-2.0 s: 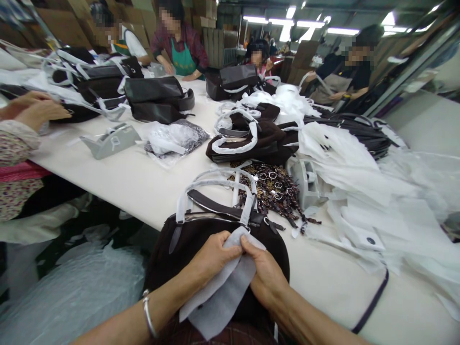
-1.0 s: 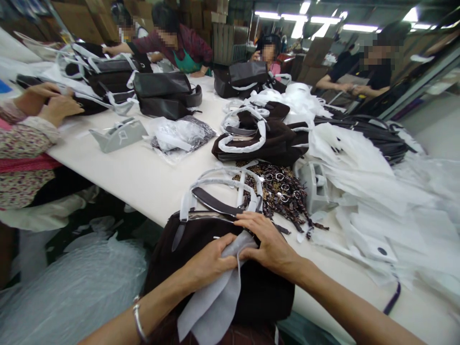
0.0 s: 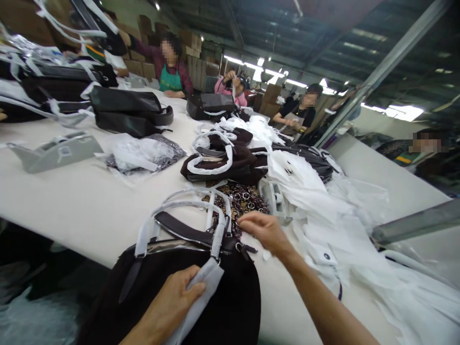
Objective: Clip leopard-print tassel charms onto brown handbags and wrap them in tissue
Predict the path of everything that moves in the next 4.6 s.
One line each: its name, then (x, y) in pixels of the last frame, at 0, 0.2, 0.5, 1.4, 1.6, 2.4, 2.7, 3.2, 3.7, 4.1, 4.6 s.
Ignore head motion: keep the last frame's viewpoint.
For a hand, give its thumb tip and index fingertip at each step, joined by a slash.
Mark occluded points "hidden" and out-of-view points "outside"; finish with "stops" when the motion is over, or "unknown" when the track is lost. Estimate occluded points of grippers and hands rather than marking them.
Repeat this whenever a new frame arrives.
white tissue sheet: hidden hidden hidden (173, 325) (174, 328) (178, 326) (176, 334) (182, 319) outside outside (171, 342)
right hand: (246, 224)/(242, 223) (292, 205)/(294, 210) (285, 208)/(286, 211) (203, 276)/(199, 274) (205, 273)/(203, 261) (211, 270)/(221, 239) (216, 287)/(204, 260) (220, 266)/(230, 281) (203, 311)/(206, 328) (182, 338)/outside (172, 327)/(177, 317)

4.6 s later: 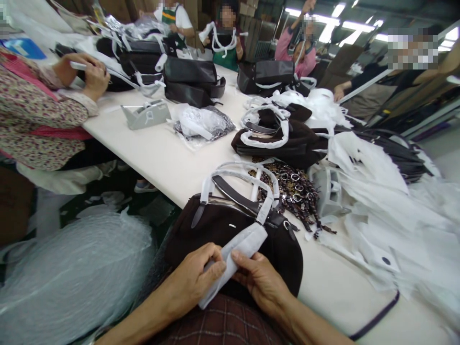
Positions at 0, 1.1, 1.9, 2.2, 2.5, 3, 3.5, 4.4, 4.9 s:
left hand: (225, 264)/(224, 269) (213, 266)/(205, 267) unknown
right hand: (234, 252)/(233, 249) (240, 233)/(238, 237) (354, 202)/(353, 208) (360, 201)/(358, 205) (346, 217)/(351, 224) (275, 236)/(275, 214) (234, 249)/(240, 250) (235, 250)/(241, 237) (237, 262)/(248, 272)

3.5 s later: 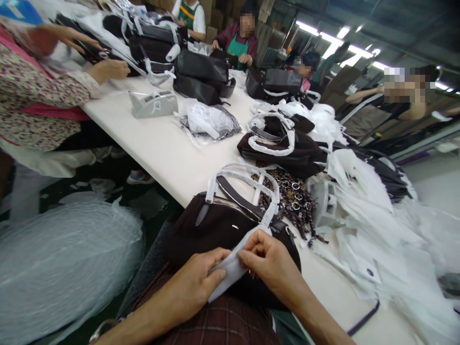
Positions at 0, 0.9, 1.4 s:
left hand: (229, 271)/(241, 260) (231, 272)/(239, 248) (227, 266)/(235, 248)
right hand: (242, 252)/(247, 254) (241, 253)/(247, 240) (243, 265)/(252, 275)

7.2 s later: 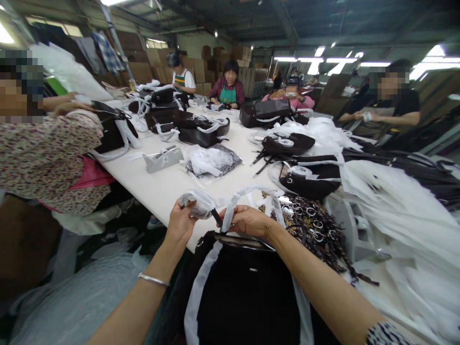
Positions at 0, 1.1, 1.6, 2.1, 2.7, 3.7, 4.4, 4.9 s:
dark brown handbag with wrapped handles: (248, 295) (257, 303) (264, 305) (256, 292) (271, 307) (249, 282) (248, 278) (248, 275)
coiled strap wrapped in white: (199, 204) (264, 206) (254, 242) hidden hidden hidden hidden hidden
left hand: (197, 200)/(190, 197) (239, 261)/(240, 256) (246, 253)/(245, 252) (244, 239)/(241, 238) (261, 243)/(263, 237) (240, 230)/(237, 229) (215, 190)/(213, 188) (289, 245)/(277, 246)
right hand: (227, 222)/(220, 217) (265, 201)/(269, 194) (251, 257)/(249, 258) (250, 236)/(255, 243) unknown

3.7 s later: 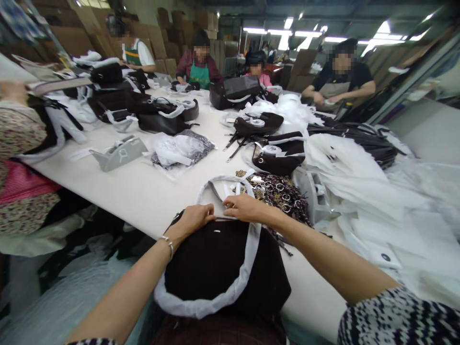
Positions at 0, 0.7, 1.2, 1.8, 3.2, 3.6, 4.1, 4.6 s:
dark brown handbag with wrapped handles: (221, 264) (218, 261) (220, 257) (217, 257) (215, 273) stops
leopard-print tassel charm: hidden hidden hidden hidden (322, 222) (279, 231) (274, 237) (268, 240)
left hand: (214, 215)/(211, 215) (175, 179)/(174, 178) (259, 221)/(249, 224) (259, 222)/(257, 220) (255, 212)/(252, 198) (269, 228)/(278, 236) (267, 244)/(267, 235) (255, 231)/(261, 237)
right hand: (226, 223)/(222, 213) (273, 167)/(277, 154) (265, 239)/(259, 231) (319, 232)/(317, 234) (321, 205)/(308, 189) (283, 218)/(276, 208) (279, 226)/(272, 217) (275, 229)/(268, 221)

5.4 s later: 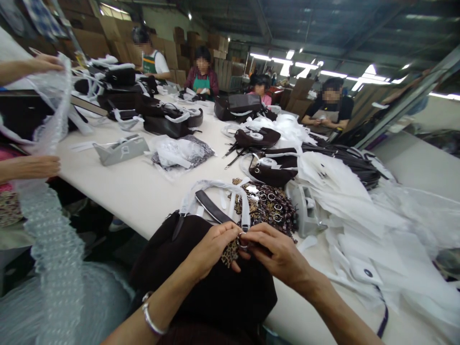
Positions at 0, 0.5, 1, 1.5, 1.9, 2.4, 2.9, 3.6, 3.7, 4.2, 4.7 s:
leopard-print tassel charm: (236, 248) (247, 245) (248, 241) (255, 250) (259, 255) (265, 253) (261, 240) (258, 240) (257, 240) (253, 243) (259, 245)
left hand: (243, 229)/(245, 237) (238, 227)/(245, 232) (248, 231)/(243, 236) (245, 232)/(239, 237) (255, 247)/(248, 249) (242, 231)/(241, 232) (252, 224)/(244, 228) (248, 227)/(245, 227) (248, 228)/(245, 228) (248, 229)/(242, 230) (246, 226)/(239, 226)
right hand: (252, 246)/(239, 238) (250, 236)/(247, 238) (245, 245)/(244, 229) (256, 240)/(247, 242) (255, 239)/(252, 240) (259, 239)/(262, 242) (256, 227)/(257, 228) (252, 227)/(254, 229) (251, 228)/(253, 230) (246, 230)/(248, 233) (259, 251)/(263, 246)

